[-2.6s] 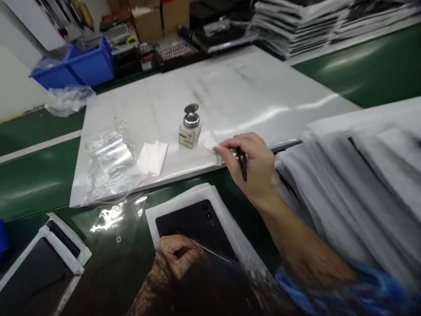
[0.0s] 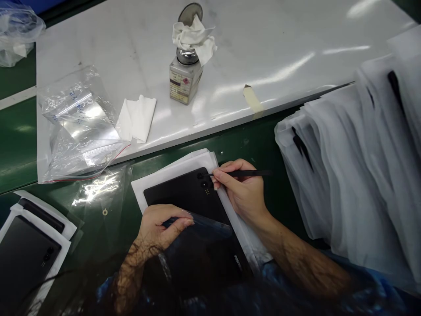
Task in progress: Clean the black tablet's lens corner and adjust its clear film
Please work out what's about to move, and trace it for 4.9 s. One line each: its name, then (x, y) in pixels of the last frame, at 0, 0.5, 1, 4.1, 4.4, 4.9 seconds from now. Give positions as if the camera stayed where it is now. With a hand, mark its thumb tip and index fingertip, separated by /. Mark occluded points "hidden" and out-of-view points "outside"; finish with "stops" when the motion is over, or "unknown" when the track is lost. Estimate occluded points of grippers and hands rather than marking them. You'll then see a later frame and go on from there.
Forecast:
black tweezers: (242, 174) (244, 173) (228, 186) (300, 260) (221, 57) (220, 172)
crumpled white wipe: (194, 39) (194, 39) (194, 39) (194, 39) (185, 33) (195, 154)
clear film sheet: (201, 250) (200, 250) (201, 248) (214, 259) (204, 244) (208, 255)
left hand: (190, 217)/(195, 221) (190, 217)/(195, 220) (190, 218)/(195, 221) (212, 226)/(211, 223) (211, 225)/(215, 226) (212, 229)/(220, 229)
right hand: (207, 171)/(225, 174) (225, 165)/(229, 169) (204, 181)/(203, 176) (251, 194)/(245, 187) (198, 43)/(194, 42) (195, 152)/(191, 160)

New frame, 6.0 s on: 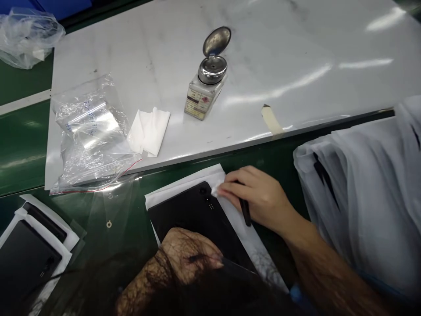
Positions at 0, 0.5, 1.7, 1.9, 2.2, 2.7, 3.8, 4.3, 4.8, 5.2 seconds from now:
black tweezers: (244, 205) (222, 196) (319, 222) (285, 230) (271, 228) (288, 233) (245, 188) (249, 185) (244, 187) (242, 189)
crumpled white wipe: (216, 190) (198, 186) (213, 59) stops
clear film sheet: (224, 284) (220, 287) (194, 269) (199, 274) (200, 276) (201, 276) (206, 277) (225, 268) (223, 286) (220, 287)
left hand: (220, 260)/(226, 267) (219, 261)/(225, 264) (182, 225)/(185, 227) (187, 229)/(190, 232) (191, 232)/(194, 235) (191, 230)/(194, 233) (204, 243)/(206, 242) (239, 231)/(235, 232) (222, 255)/(222, 256) (222, 256)/(222, 256)
right hand: (217, 185)/(218, 193) (199, 182)/(199, 187) (259, 200)/(250, 207) (236, 244)/(249, 228) (226, 243)/(243, 231) (241, 230)/(255, 227) (217, 184)/(228, 186) (225, 180)/(235, 184) (214, 185)/(226, 188) (208, 187)/(221, 190)

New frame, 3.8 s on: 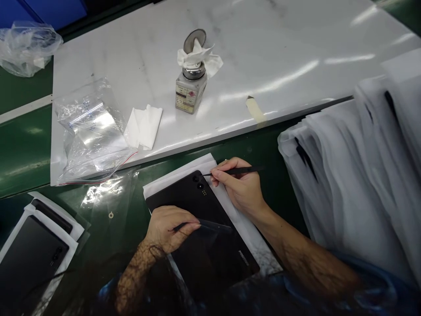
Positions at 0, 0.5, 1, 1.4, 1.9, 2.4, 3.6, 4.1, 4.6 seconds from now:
black tweezers: (234, 172) (237, 170) (233, 172) (231, 173) (231, 174) (258, 194) (234, 176) stops
clear film sheet: (201, 253) (217, 244) (216, 259) (213, 260) (214, 260) (200, 246) (206, 253) stops
left hand: (199, 224)/(201, 224) (229, 211)/(226, 213) (215, 233)/(215, 235) (215, 234)/(215, 235) (216, 232)/(216, 234) (191, 214)/(194, 216) (203, 223)/(205, 226) stops
right hand: (208, 170)/(219, 173) (215, 166)/(226, 170) (206, 171)/(217, 174) (200, 173)/(213, 176) (199, 174)/(214, 176) (239, 210)/(247, 206) (205, 183)/(221, 181) stops

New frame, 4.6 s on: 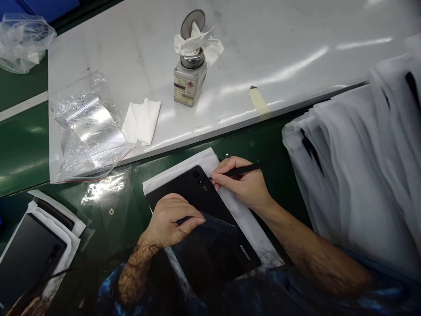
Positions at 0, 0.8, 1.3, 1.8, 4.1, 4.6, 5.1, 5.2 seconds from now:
black tweezers: (237, 171) (237, 172) (237, 171) (234, 193) hidden hidden (205, 53) (222, 85)
crumpled white wipe: (197, 43) (197, 43) (197, 43) (197, 43) (197, 43) (197, 43) (182, 48) (187, 75)
black tablet with white foam sheet: (202, 228) (202, 228) (202, 228) (202, 228) outside outside stops
right hand: (203, 179)/(220, 177) (202, 179)/(220, 177) (202, 178)/(220, 177) (216, 183)/(207, 184) unknown

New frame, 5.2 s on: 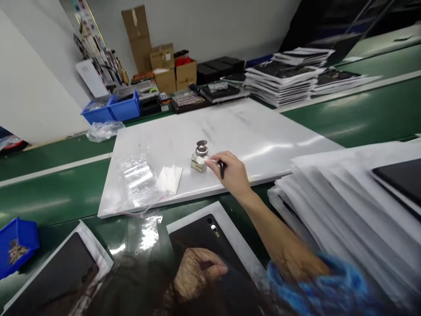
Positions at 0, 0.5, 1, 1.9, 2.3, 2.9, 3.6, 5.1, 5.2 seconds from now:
black tweezers: (222, 168) (226, 230) (229, 235) (231, 242) (238, 225) (238, 191) (230, 246) (250, 254) (250, 255)
crumpled white wipe: (203, 161) (206, 220) (210, 219) (211, 228) (218, 212) (218, 183) (213, 155) stops
clear film sheet: (227, 291) (232, 293) (232, 298) (232, 300) (233, 304) (221, 293) (211, 279) (216, 283) (216, 282)
left hand: (227, 269)/(231, 271) (228, 273)/(234, 276) (228, 275)/(234, 278) (229, 278)/(234, 284) (228, 277)/(234, 282) (217, 262)/(221, 266) (201, 242)/(203, 250) (208, 253)/(211, 251) (207, 253)/(210, 250)
right hand: (206, 163)/(208, 165) (211, 218)/(210, 224) (212, 219)/(212, 227) (215, 225)/(216, 235) (220, 210)/(221, 216) (216, 177)/(216, 180) (211, 233)/(202, 219) (220, 254)/(225, 257) (220, 255)/(226, 258)

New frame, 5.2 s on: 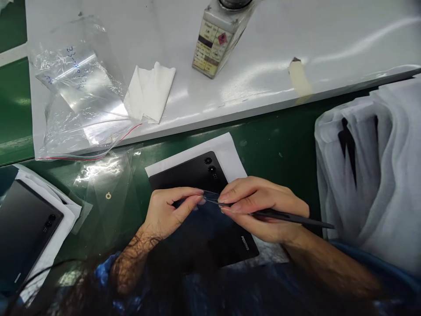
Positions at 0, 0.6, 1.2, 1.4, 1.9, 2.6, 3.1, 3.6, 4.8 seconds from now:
black tweezers: (276, 214) (258, 162) (256, 164) (256, 165) (275, 195) (278, 201) (266, 175) (259, 171) (268, 156)
right hand: (218, 203)/(231, 217) (222, 155)/(238, 161) (221, 157)/(233, 163) (220, 156)/(232, 162) (225, 198)/(238, 202) (223, 194)/(234, 205) (230, 170)/(246, 178) (221, 165)/(236, 172) (253, 154)/(231, 143)

